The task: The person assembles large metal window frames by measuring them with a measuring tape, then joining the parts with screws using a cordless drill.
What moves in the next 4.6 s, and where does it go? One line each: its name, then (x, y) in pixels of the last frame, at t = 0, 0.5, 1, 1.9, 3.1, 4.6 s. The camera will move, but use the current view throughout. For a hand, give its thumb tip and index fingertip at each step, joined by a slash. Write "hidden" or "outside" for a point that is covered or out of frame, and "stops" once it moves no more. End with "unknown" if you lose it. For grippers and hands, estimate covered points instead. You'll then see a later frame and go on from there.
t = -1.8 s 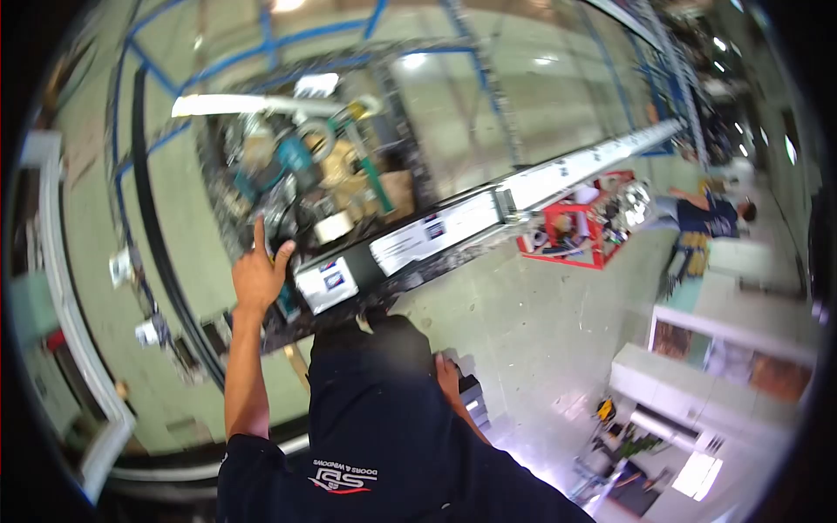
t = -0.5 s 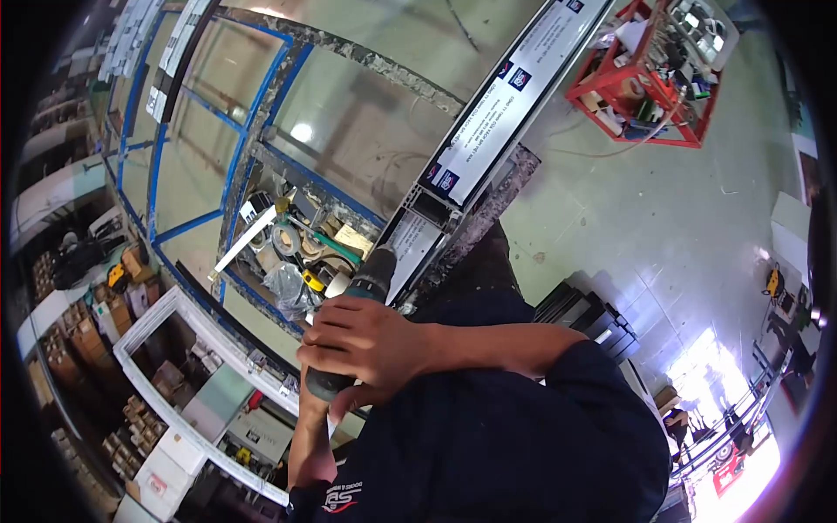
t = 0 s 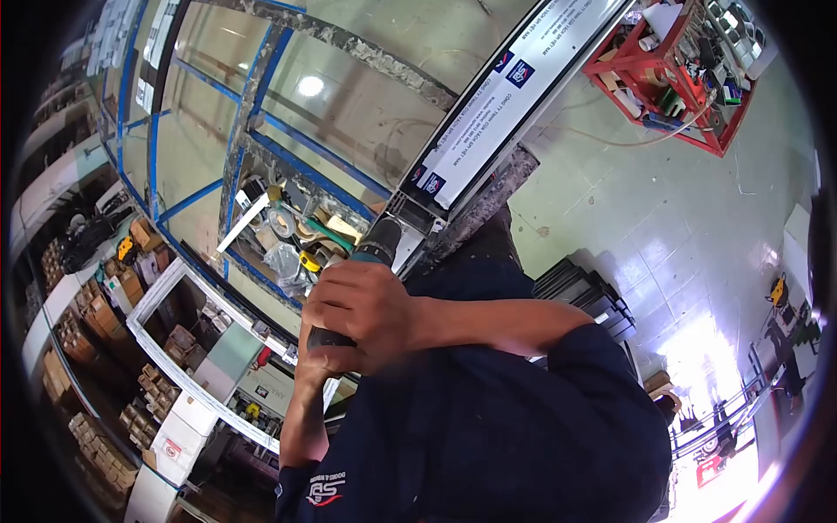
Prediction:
teal cordless drill: (365, 264) (367, 262) (365, 266) (372, 244) (384, 253) (390, 249)
left hand: (361, 323)/(350, 310) (357, 327)/(345, 313) (357, 328)/(345, 312) (341, 307)/(329, 286) (360, 285)/(355, 261) (359, 284)/(350, 262)
right hand: (314, 359)/(317, 317) (306, 352)/(318, 313) (308, 357)/(316, 317) (305, 320)/(315, 286) (314, 296)/(316, 286) (310, 294)/(312, 284)

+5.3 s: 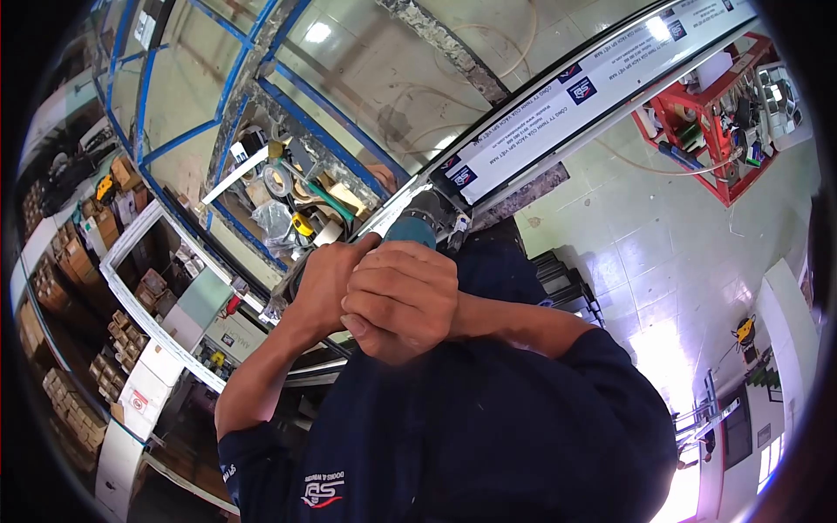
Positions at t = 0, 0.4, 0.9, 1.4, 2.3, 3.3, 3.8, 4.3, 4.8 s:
teal cordless drill: (409, 237) (408, 237) (407, 234) (408, 235) (409, 304) (417, 297) (423, 278) stops
left hand: (383, 288)/(376, 254) (383, 290)/(376, 256) (385, 297)/(379, 256) (380, 292)/(376, 258) (391, 356)/(386, 322) (399, 347)/(390, 324) (401, 326)/(394, 296) (412, 331)/(400, 295) (412, 330)/(399, 291)
right hand: (357, 307)/(358, 298) (356, 309)/(354, 300) (362, 309)/(356, 297) (351, 312)/(354, 297) (365, 398)/(367, 373) (378, 385)/(378, 365) (388, 363)/(386, 335) stops

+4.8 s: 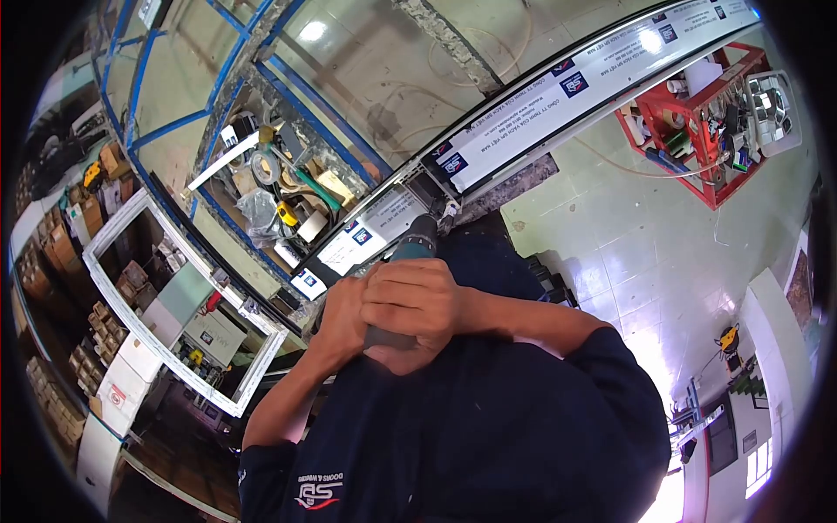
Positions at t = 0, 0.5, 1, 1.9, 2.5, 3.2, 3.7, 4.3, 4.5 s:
teal cordless drill: (412, 255) (412, 255) (413, 255) (412, 255) (411, 254) (410, 253) (413, 252) (375, 321) (329, 334)
left hand: (398, 315)/(385, 275) (402, 313)/(389, 277) (399, 311)/(388, 279) (398, 308)/(388, 273) (399, 312)/(387, 279) (397, 315)/(381, 300) (400, 319)/(386, 289) (366, 337)/(362, 313) (323, 364)/(317, 334)
right hand: (376, 346)/(373, 312) (374, 344)/(373, 315) (373, 343)/(371, 313) (374, 344)/(369, 313) (373, 342)/(370, 313) (372, 340)/(371, 314) (372, 338)/(369, 316) (369, 361)/(348, 321) (411, 273)/(409, 226)

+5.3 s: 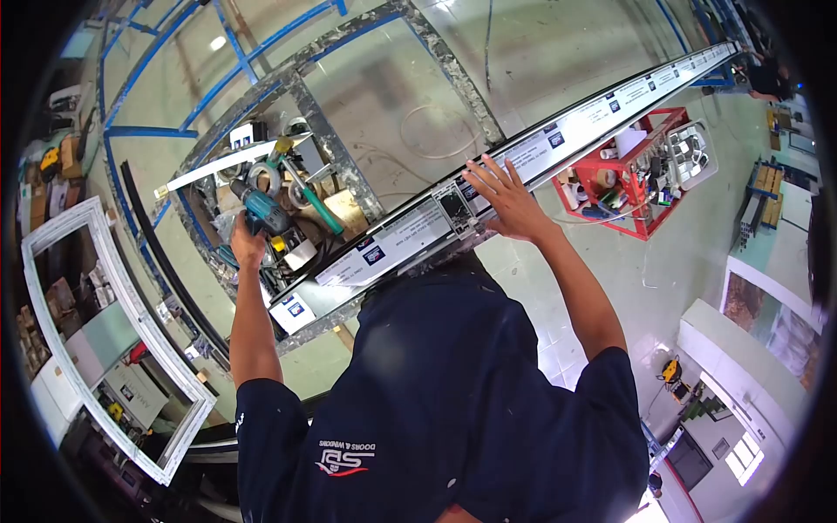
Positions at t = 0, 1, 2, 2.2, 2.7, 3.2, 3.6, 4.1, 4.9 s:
silver pneumatic screwdriver with hose: hidden hidden (654, 180) (654, 180) (675, 173) (661, 163) (615, 208) (659, 246) (553, 343)
left hand: (261, 231)/(245, 209) (446, 249)/(426, 194) (311, 225)/(307, 216) (442, 186)/(431, 175) (650, 232)/(651, 221) (663, 177)/(656, 172) (619, 223)/(614, 221) (657, 247)/(652, 239) (557, 335)/(556, 317)
right hand: (488, 228)/(464, 174) (487, 221)/(456, 174) (521, 297)/(528, 288) (594, 243)/(596, 241) (658, 181)/(650, 190) (649, 224)/(654, 210) (657, 169)/(655, 166) (668, 170)/(670, 169) (649, 215)/(626, 196)

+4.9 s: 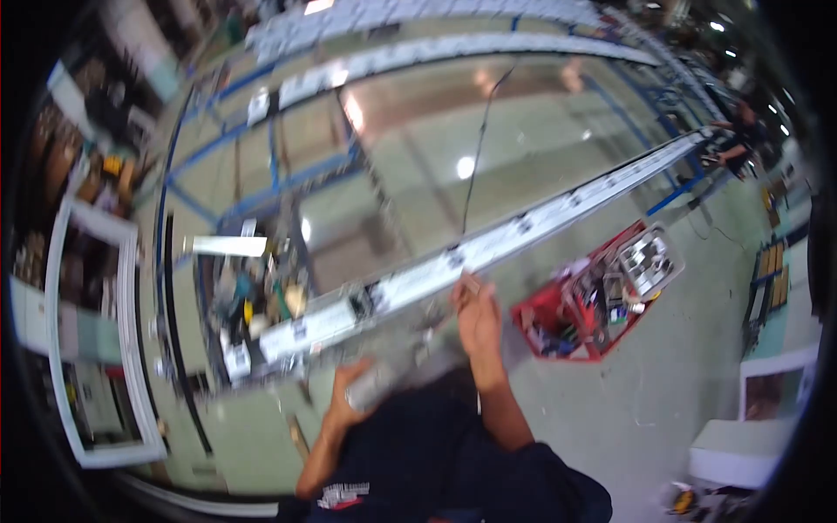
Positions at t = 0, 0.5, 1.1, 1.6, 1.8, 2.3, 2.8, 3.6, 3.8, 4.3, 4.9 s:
silver pneumatic screwdriver with hose: (373, 386) (298, 402) (299, 365) (306, 344) (313, 335) (314, 325) (316, 322) (324, 318) (325, 321) (326, 319) (332, 319)
long metal screw: hidden (345, 342) (342, 312) (337, 333) (341, 327) (343, 325) (343, 323) (351, 295) (353, 298) hidden hidden
left hand: (388, 388)/(386, 369) (310, 407)/(303, 387) (315, 375)/(308, 360) (310, 368)/(306, 344) (312, 359)/(312, 335) (311, 346)/(313, 325) (313, 345)/(314, 323) (313, 344)/(313, 304) (314, 346)/(315, 307) (319, 342)/(316, 308) (326, 337)/(323, 311)
right hand: (489, 287)/(464, 274) (354, 319)/(349, 322) (349, 295)/(344, 300) (345, 323)/(335, 325) (351, 316)/(339, 319) (352, 316)/(341, 318) (351, 314)/(341, 317) (370, 325)/(365, 330) (377, 321)/(371, 326) (381, 314)/(380, 326) (379, 314)/(381, 325)

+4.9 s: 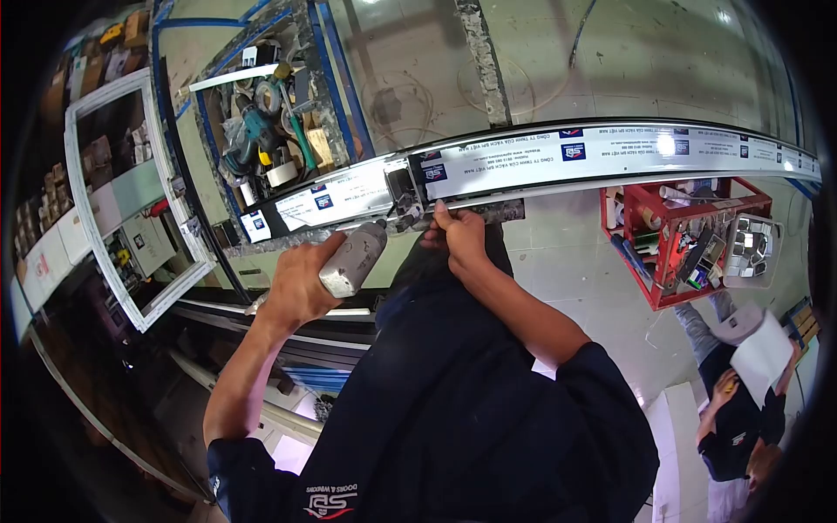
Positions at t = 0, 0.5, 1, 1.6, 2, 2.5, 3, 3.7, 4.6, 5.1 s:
silver pneumatic screwdriver with hose: (353, 259) (349, 258) (341, 251) (336, 263) (304, 298) (561, 303) (597, 326) (504, 330) (325, 283) (328, 276)
long metal screw: hidden hidden hidden hidden hidden hidden hidden (618, 216) (448, 198) (435, 192)
left hand: (345, 283)/(341, 235) (339, 278)/(338, 236) (353, 283)/(352, 245) (340, 297)/(335, 271) (339, 325)/(336, 301) (568, 323)/(554, 297) (606, 342)/(591, 318) (518, 344)/(510, 318) (351, 300)/(345, 270) (348, 289)/(341, 263)
right hand: (436, 202)/(435, 218) (435, 200)/(435, 217) (439, 200)/(441, 214) (498, 217)/(496, 225) (585, 243)/(580, 239) (713, 252)/(708, 257) (707, 230)/(705, 236) (621, 237)/(623, 220) (468, 186)/(463, 175) (457, 173)/(453, 172)

